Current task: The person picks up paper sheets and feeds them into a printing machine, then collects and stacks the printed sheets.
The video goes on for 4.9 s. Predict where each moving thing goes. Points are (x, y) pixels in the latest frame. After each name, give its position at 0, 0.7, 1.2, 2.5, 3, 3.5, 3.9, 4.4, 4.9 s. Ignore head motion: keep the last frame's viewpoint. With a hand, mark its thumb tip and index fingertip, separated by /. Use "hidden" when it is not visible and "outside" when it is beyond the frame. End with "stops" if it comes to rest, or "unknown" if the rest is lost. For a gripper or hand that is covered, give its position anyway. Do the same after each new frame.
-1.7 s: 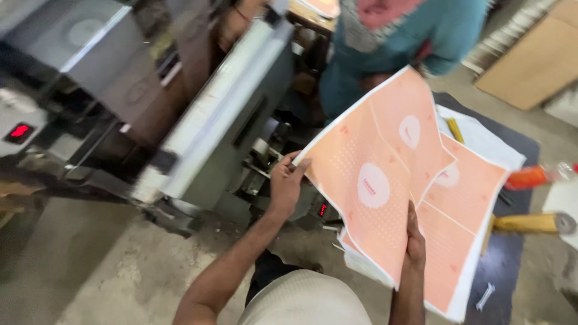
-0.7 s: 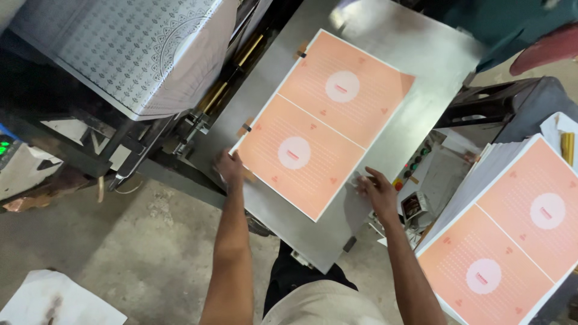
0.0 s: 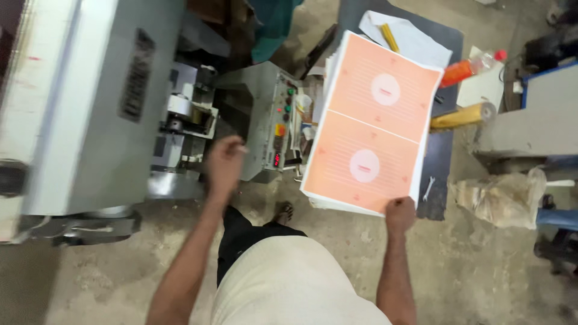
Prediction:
peach printed paper sheet: (374, 126) (393, 139) (312, 81) outside stops
peach printed paper sheet: hidden (404, 139) (404, 139) (404, 139) (404, 139) (387, 141) (294, 92) (194, 98) (130, 114)
left hand: (241, 149)/(239, 141) (342, 180)/(339, 173) (217, 162)/(217, 160) (142, 144)/(143, 139) (338, 199)/(326, 182) (323, 168)/(321, 154) (212, 161)/(213, 160) (145, 167)/(140, 168) (70, 152)/(64, 149)
right hand: (396, 196)/(399, 198) (412, 208)/(431, 198) (358, 150)/(348, 133) (403, 186)/(409, 187) (374, 207)/(377, 209) (406, 193)/(413, 177) (340, 150)/(338, 136) (246, 130)/(250, 120) (317, 142)/(318, 132)

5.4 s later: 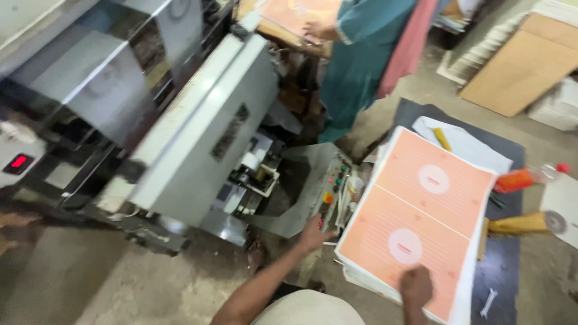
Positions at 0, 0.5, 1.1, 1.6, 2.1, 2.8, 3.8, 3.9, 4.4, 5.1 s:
peach printed paper sheet: (420, 212) (423, 204) (338, 142) (257, 145) (199, 149) stops
peach printed paper sheet: hidden hidden (424, 201) (424, 201) (424, 201) (424, 201) (351, 146) (320, 135) (241, 138) (192, 108)
left hand: (337, 232)/(322, 211) (369, 240)/(365, 235) (258, 183)/(259, 180) (201, 190)/(197, 188) (176, 171)/(168, 169) (352, 241)/(340, 222) (261, 177)/(261, 174) (241, 179)/(240, 181) (191, 186)/(187, 186) (207, 147)/(208, 144)
right hand: (409, 265)/(412, 266) (420, 260)/(424, 258) (377, 206)/(370, 195) (277, 171)/(284, 163) (315, 185)/(318, 180) (393, 259)/(395, 263) (381, 199)/(370, 190) (352, 179)/(347, 170) (282, 161)/(286, 156) (425, 250)/(429, 253)

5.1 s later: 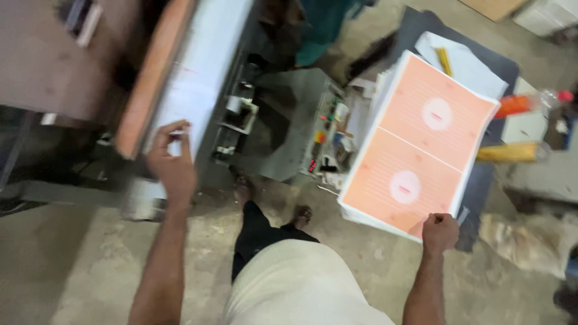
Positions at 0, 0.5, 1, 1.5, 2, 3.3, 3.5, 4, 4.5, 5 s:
peach printed paper sheet: (421, 150) (421, 150) (399, 150) (313, 91) (239, 99) hidden hidden (158, 135) stops
peach printed paper sheet: hidden hidden (426, 153) (426, 153) (426, 153) (426, 153) (421, 156) (364, 95) (249, 99) outside
left hand: (188, 133)/(189, 128) (361, 210)/(352, 193) (371, 182)/(366, 172) (226, 162)/(226, 160) (175, 158)/(169, 158) (358, 211)/(351, 200) (371, 196)/(367, 189) (254, 154)/(252, 150) (184, 154)/(180, 152) (156, 151)/(138, 158)
right hand: (432, 213)/(436, 215) (396, 226)/(399, 228) (438, 224)/(442, 212) (350, 144)/(351, 130) (278, 128)/(283, 119) (398, 225)/(400, 227) (434, 232)/(447, 230) (388, 176)/(379, 157) (275, 137)/(279, 127) (311, 138)/(312, 129)

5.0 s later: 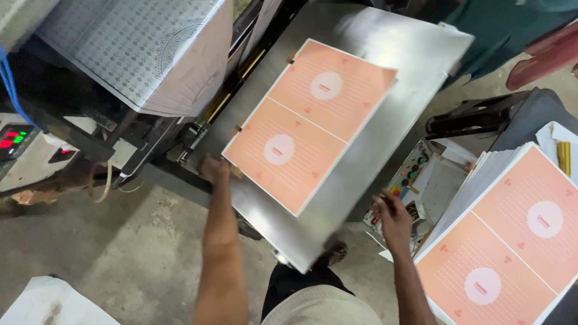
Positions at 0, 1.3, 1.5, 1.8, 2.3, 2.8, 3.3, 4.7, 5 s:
peach printed paper sheet: (513, 253) (517, 286) (519, 296) (453, 201) (324, 129) (293, 131) stops
peach printed paper sheet: hidden (500, 254) (500, 254) (500, 254) (500, 254) (500, 254) (500, 254) (369, 152) (329, 129)
left hand: (225, 152)/(207, 152) (446, 289)/(443, 278) (430, 270)/(430, 260) (322, 200)/(321, 197) (250, 163)/(246, 161) (222, 146)/(218, 137) (391, 274)/(378, 244) (275, 176)/(272, 174) (252, 158)/(249, 157)
right hand: (380, 202)/(383, 191) outside outside/(499, 323) (465, 265)/(465, 243) (352, 169)/(358, 162) (431, 245)/(435, 236) (450, 324)/outside (385, 196)/(394, 186) (351, 167)/(359, 158)

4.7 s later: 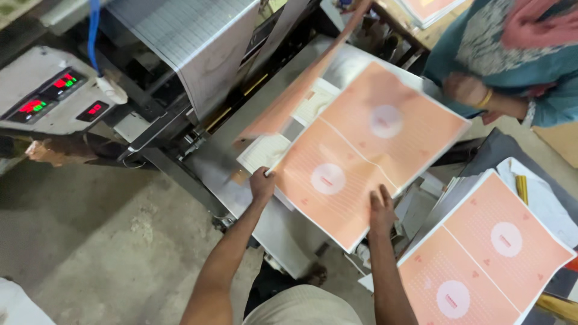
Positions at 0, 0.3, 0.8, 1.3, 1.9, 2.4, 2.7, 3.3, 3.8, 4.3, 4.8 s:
peach printed paper sheet: (359, 152) (325, 133) (281, 121) stops
peach printed paper sheet: (480, 268) (480, 268) (480, 268) (480, 268) (504, 284) (439, 192) (346, 148) (307, 109) stops
peach printed paper sheet: hidden hidden hidden hidden (485, 266) (485, 266) (485, 266) (485, 266) (485, 266) (485, 266) (481, 251)
left hand: (273, 172)/(270, 171) (253, 157)/(249, 155) (223, 127)/(215, 119) (362, 224)/(362, 210) (426, 286)/(422, 273) (326, 192)/(327, 190) (268, 166)/(265, 165) (233, 145)/(223, 142) (340, 187)/(342, 185) (400, 290)/(401, 276) (425, 252)/(425, 242)
right hand: (372, 194)/(382, 187) (343, 170)/(351, 163) (397, 213)/(403, 208) (454, 324)/outside outside (448, 256)/(440, 238) (357, 187)/(367, 180) (377, 195)/(380, 189) outside outside outside/(487, 313)

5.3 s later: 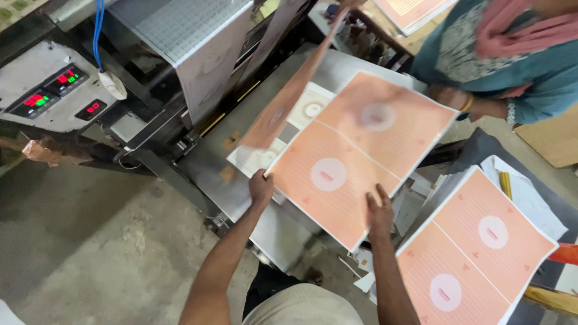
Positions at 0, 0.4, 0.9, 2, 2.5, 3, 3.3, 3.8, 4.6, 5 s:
peach printed paper sheet: (354, 149) (304, 131) (276, 119) stops
peach printed paper sheet: (470, 262) (470, 262) (470, 262) outside (445, 175) (324, 106) (312, 93) stops
peach printed paper sheet: hidden hidden hidden (478, 251) (478, 251) (478, 251) (478, 251) (478, 251) (475, 243) (456, 190)
left hand: (272, 174)/(268, 173) (234, 156)/(229, 157) (234, 124)/(233, 122) (428, 255)/(427, 249) (314, 181)/(313, 180) (252, 162)/(248, 160) (235, 153)/(228, 152) (312, 156)/(313, 154) (445, 264)/(442, 259) (391, 202)/(390, 197)
right hand: (369, 194)/(378, 185) (331, 167)/(335, 163) (427, 236)/(432, 234) outside (431, 229)/(429, 215) (337, 181)/(343, 175) (355, 189)/(359, 183) (481, 314)/(481, 319) outside (488, 290)/(481, 270)

